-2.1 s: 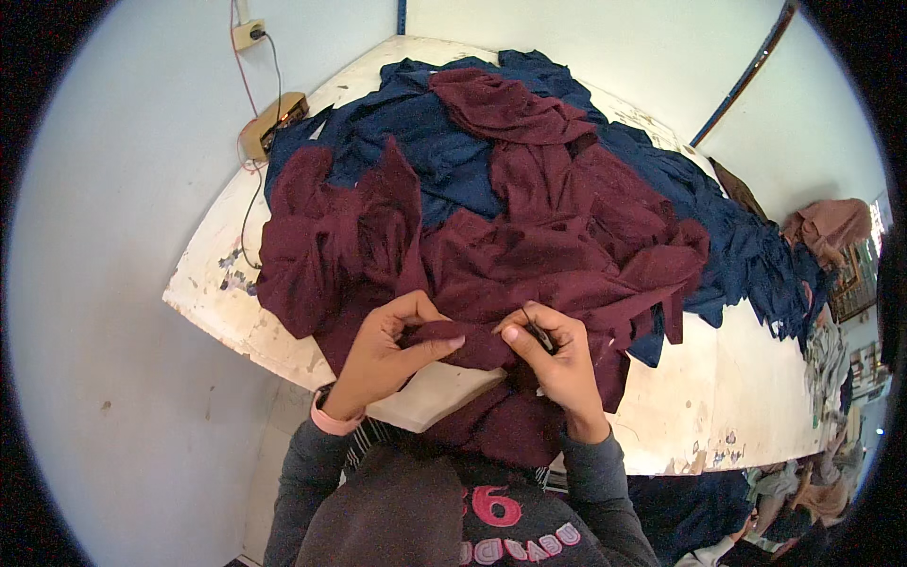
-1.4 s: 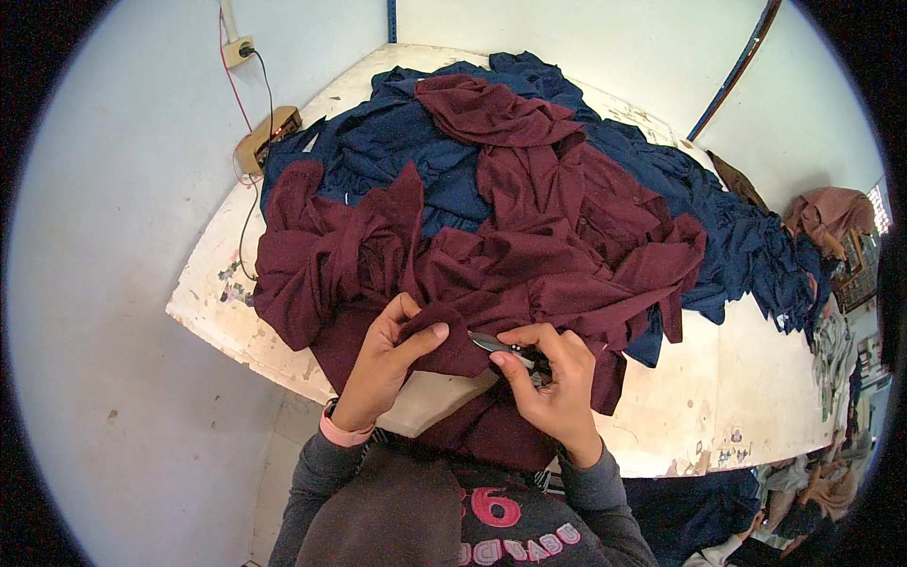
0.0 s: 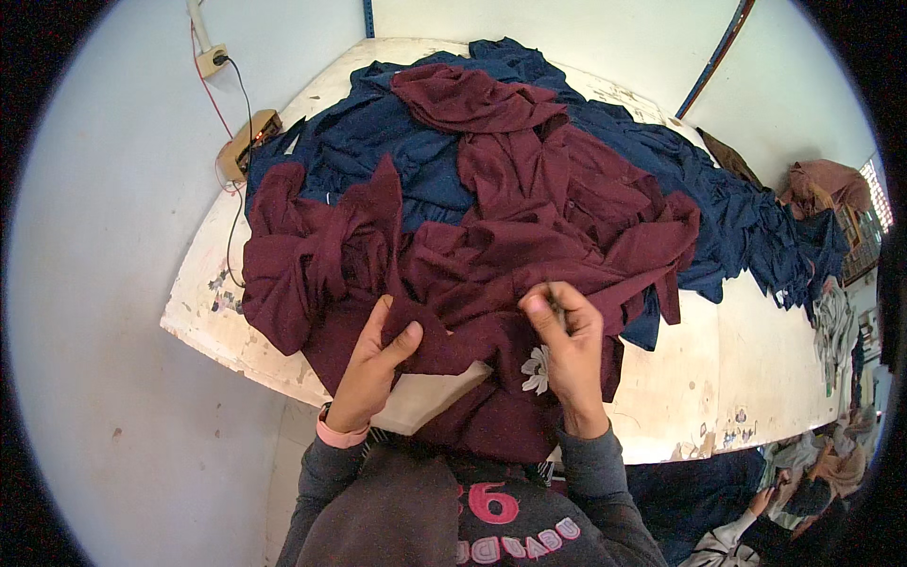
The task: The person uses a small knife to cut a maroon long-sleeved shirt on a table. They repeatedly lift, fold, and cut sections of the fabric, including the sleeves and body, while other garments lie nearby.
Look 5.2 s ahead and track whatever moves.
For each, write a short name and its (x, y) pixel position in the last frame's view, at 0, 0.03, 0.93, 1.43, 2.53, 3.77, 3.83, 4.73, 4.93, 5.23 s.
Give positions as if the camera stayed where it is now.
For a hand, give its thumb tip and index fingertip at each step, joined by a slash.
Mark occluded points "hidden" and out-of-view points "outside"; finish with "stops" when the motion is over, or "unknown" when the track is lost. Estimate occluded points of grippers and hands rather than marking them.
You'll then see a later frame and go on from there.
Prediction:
maroon shirt with white flower: (425, 309) (425, 309) (427, 311) (464, 305) (453, 336) (466, 356) (465, 356) (443, 344) (426, 343) (406, 355)
small black thread snips: (557, 308) (563, 305) (522, 353) (589, 333) (608, 312) (606, 333) (606, 335) (587, 326) (541, 329) (431, 314)
left hand: (414, 322)/(410, 290) (411, 323)/(405, 290) (465, 343)/(442, 293) (432, 311)/(425, 290) (346, 269)/(332, 231) (448, 350)/(466, 350) (447, 352)/(466, 352) (375, 288)/(368, 278) (329, 309)/(321, 298) (345, 315)/(336, 316)
right hand: (519, 306)/(517, 306) (532, 294)/(529, 296) (497, 348)/(508, 334) (554, 325)/(561, 322) (600, 308)/(622, 295) (591, 316)/(613, 306) (589, 317)/(613, 305) (571, 322)/(608, 292) (516, 318)/(554, 287) (415, 324)/(427, 305)

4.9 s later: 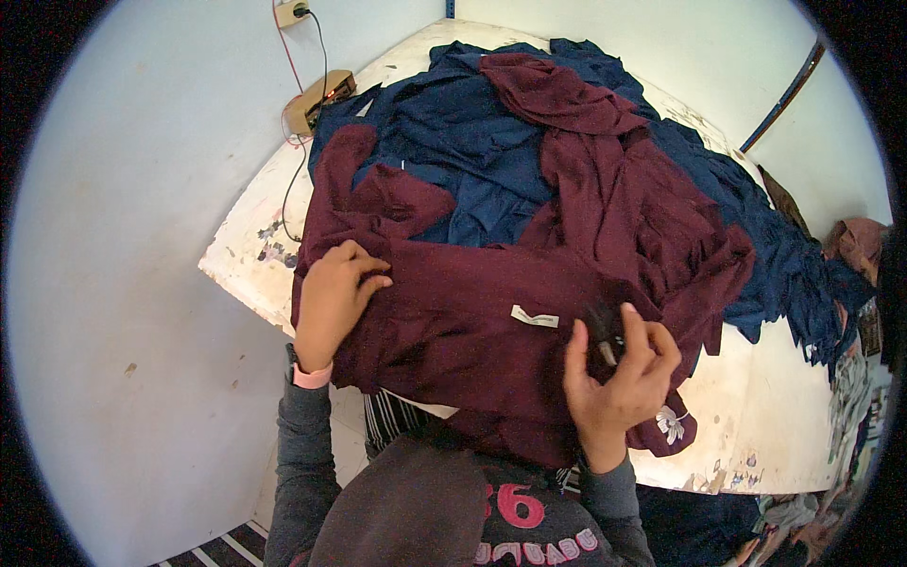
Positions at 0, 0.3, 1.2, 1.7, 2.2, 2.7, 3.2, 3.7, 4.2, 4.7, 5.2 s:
maroon shirt with white flower: (482, 333) (457, 341) (436, 340) (436, 340) (436, 340) (438, 330) (446, 331) (449, 337) (448, 341) (486, 283) (494, 302)
small black thread snips: (607, 340) (496, 304) (439, 282) (443, 290) (447, 280) (490, 291) (473, 298) (461, 306) (464, 308) (660, 347) (540, 369)
left hand: (388, 280)/(382, 268) (402, 289)/(392, 289) (384, 276)/(384, 269) (380, 270)/(382, 257) (269, 260)/(260, 258) (398, 305)/(383, 275) (418, 317)/(396, 249) (426, 324)/(396, 248) (428, 321)/(397, 248) (221, 172)/(192, 152) (504, 253)/(469, 250)
right hand: (583, 325)/(628, 301) (478, 312)/(493, 295) (429, 289)/(443, 274) (433, 293)/(447, 284) (437, 282)/(451, 271) (455, 287)/(461, 272) (462, 308)/(470, 279) (463, 319)/(468, 291) (461, 317)/(471, 299) (629, 310)/(637, 317) (522, 371)/(539, 338)

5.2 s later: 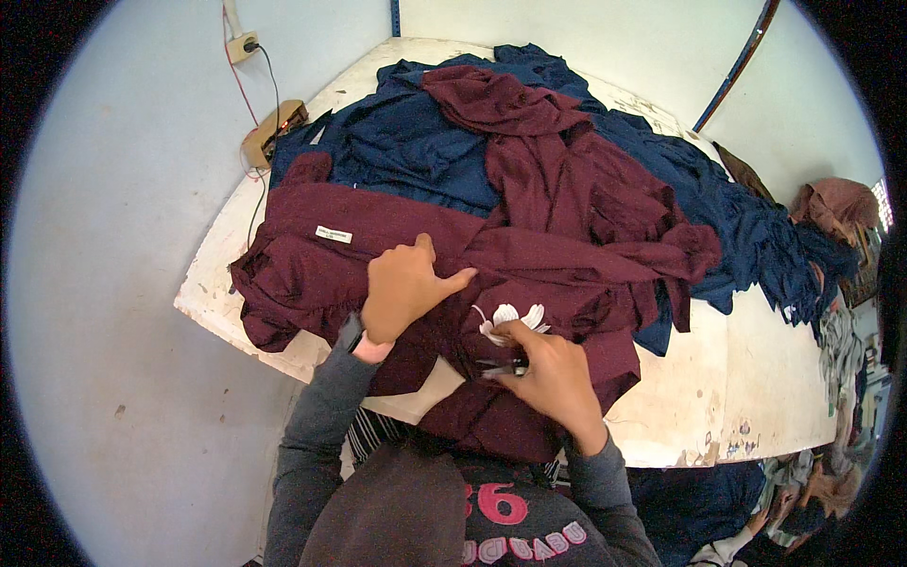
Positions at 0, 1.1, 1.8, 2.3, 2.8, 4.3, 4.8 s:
maroon shirt with white flower: (453, 309) (458, 320) (461, 289) (464, 346) (457, 345) (437, 340) (450, 343)
small black thread snips: (506, 367) (587, 344) (816, 341) (650, 288) (560, 250) (661, 290) (720, 319)
left hand: (457, 261)/(424, 262) (435, 286)/(442, 276) (151, 206)/(142, 185) (325, 262)/(313, 265) (339, 261)/(331, 256) (268, 253)/(244, 234) (471, 300)/(441, 266)
right hand: (489, 372)/(501, 337) (561, 334)/(577, 305) (780, 310)/(793, 315) (624, 280)/(629, 273) (527, 243)/(528, 252) (624, 287)/(627, 290) (682, 305)/(686, 301)

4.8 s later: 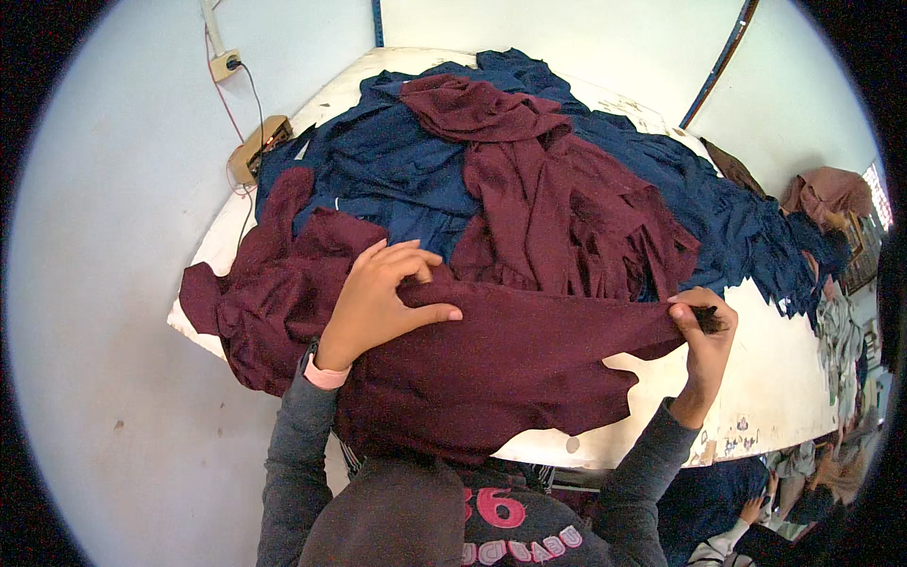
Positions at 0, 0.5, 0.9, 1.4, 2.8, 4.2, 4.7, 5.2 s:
maroon shirt with white flower: (432, 354) (431, 364) (428, 377) (427, 382) (377, 339) (389, 356) (373, 348) (378, 340)
small black thread snips: (707, 319) (580, 319) (547, 281) (540, 279) (501, 329) (552, 336) (518, 346) (515, 344)
left hand: (451, 311)/(421, 278) (476, 333)/(426, 317) (472, 353)/(461, 332) (474, 350)/(485, 291) (468, 348)/(470, 291) (197, 273)/(183, 260) (478, 362)/(473, 337) (461, 336)/(475, 337)
right hand: (667, 307)/(671, 302) (541, 326)/(540, 288) (505, 286)/(511, 292) (519, 278)/(535, 258) (473, 328)/(500, 324) (522, 348)/(528, 333) (495, 345)/(496, 337) (491, 345)/(501, 328)

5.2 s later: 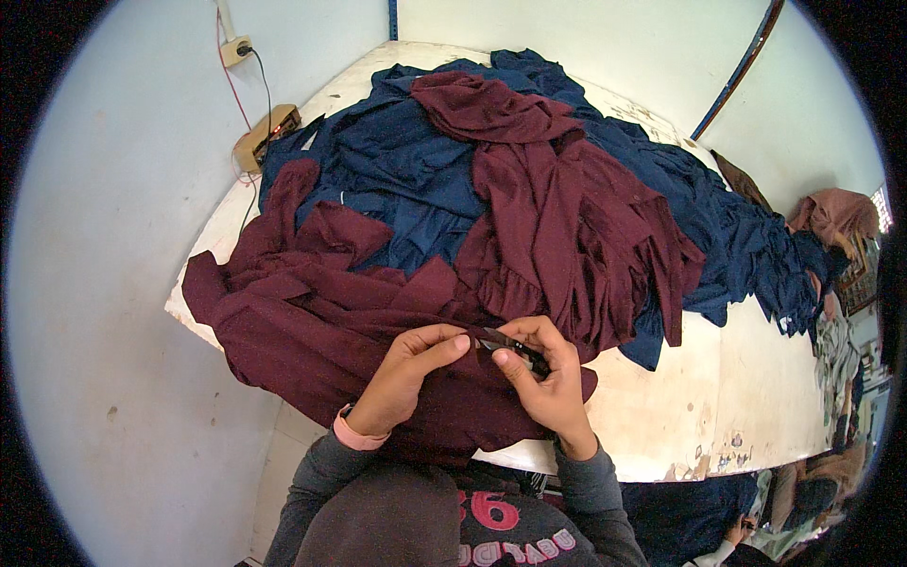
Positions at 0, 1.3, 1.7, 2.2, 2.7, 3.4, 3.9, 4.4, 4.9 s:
maroon shirt with white flower: (376, 340) (382, 369) (379, 375) (355, 361) (374, 346) (380, 349) (381, 365) (361, 344) (358, 339)
small black thread snips: (516, 350) (482, 383) (513, 407) (512, 397) (538, 363) (529, 371) (551, 348) (479, 387) (506, 364)
left hand: (461, 340)/(475, 341) (368, 324)/(363, 284) (381, 392)/(378, 391) (449, 401)/(442, 372) (460, 373)/(467, 381) (334, 289)/(347, 281) (372, 316)/(383, 320) (443, 358)/(423, 343) (416, 337)/(419, 320)
right hand: (491, 351)/(502, 334) (457, 396)/(462, 369) (488, 415)/(493, 374) (480, 410)/(476, 357) (487, 356)/(488, 344) (485, 383)/(491, 376) (515, 343)/(511, 349) (474, 362)/(481, 349) (483, 370)/(497, 343)

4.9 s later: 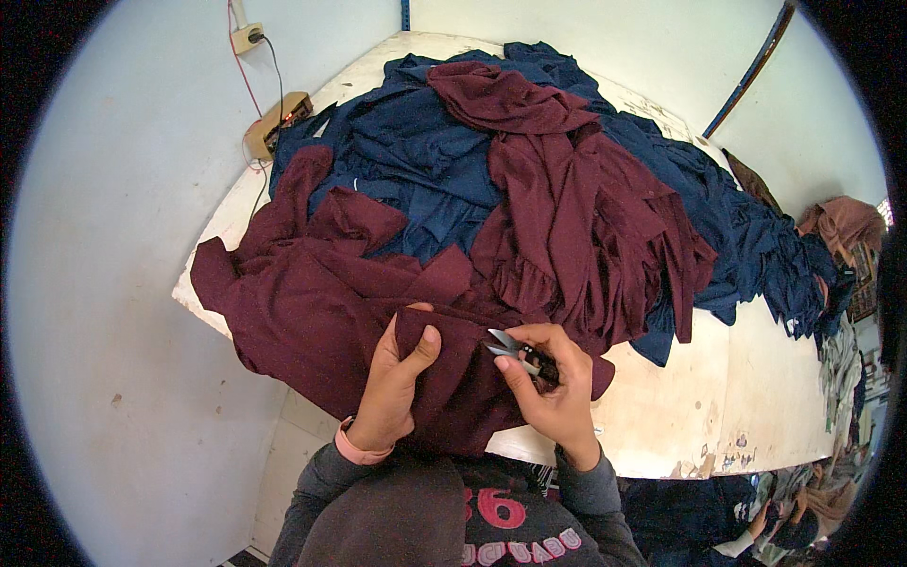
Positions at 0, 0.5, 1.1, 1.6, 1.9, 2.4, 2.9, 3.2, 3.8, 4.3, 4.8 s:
maroon shirt with white flower: (371, 326) (371, 327) (399, 347) (398, 356) (374, 323) (388, 326) (379, 323) (381, 325) (386, 337) (388, 339) (360, 328)
small black thread snips: (522, 354) (509, 352) (502, 362) (518, 355) (547, 354) (523, 345) (520, 348) (522, 358) (497, 366) (481, 358) (488, 356)
left hand: (431, 325)/(434, 308) (438, 332)/(437, 309) (398, 317)/(385, 283) (417, 316)/(393, 263) (481, 376)/(443, 355) (492, 378)/(468, 361) (473, 368)/(480, 320) (477, 373)/(487, 322) (301, 227)/(289, 183) (369, 279)/(361, 290) (230, 202)/(244, 220)
right hand: (498, 360)/(513, 334) (495, 352)/(506, 332) (470, 380)/(479, 362) (483, 365)/(485, 360) (507, 356)/(513, 354) (510, 342)/(507, 330) (492, 347)/(515, 339) (485, 350)/(506, 345) (468, 381)/(470, 371) (444, 373)/(447, 366) (452, 365)/(451, 362)

